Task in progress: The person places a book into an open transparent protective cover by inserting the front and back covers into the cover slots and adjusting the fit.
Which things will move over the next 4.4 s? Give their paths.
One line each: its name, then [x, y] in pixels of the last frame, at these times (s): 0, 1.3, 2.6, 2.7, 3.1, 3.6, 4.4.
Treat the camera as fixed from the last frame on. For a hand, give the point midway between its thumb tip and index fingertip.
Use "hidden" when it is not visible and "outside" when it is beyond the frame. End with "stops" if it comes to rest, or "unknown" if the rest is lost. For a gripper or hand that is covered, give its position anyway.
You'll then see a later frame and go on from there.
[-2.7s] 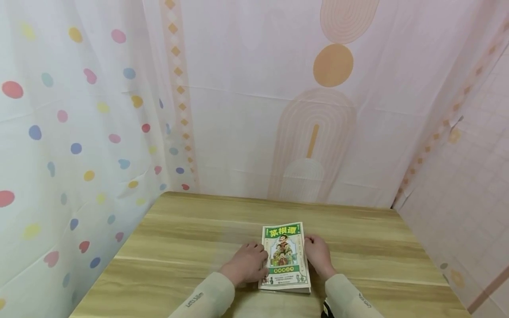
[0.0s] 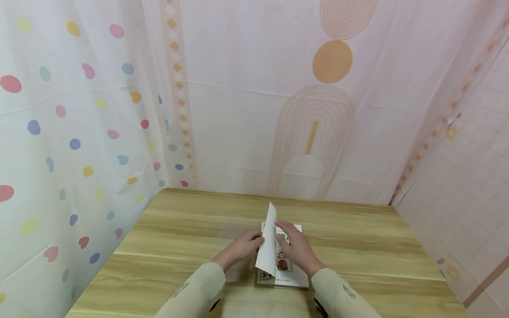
transparent plastic book cover: [235, 237] [235, 237] [239, 248] stops

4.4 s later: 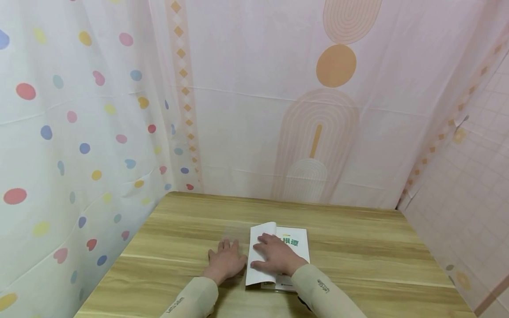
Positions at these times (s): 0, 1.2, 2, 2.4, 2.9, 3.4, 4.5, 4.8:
transparent plastic book cover: [241, 248] [238, 245] [236, 242] [234, 242] [232, 241] stops

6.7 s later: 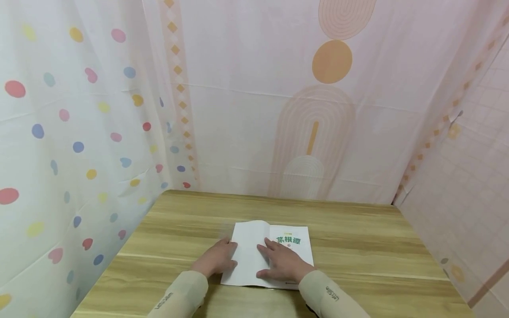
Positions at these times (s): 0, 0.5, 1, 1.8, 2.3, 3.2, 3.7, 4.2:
right hand: [246, 258] [244, 260] [244, 264] [238, 265] [238, 263] unknown

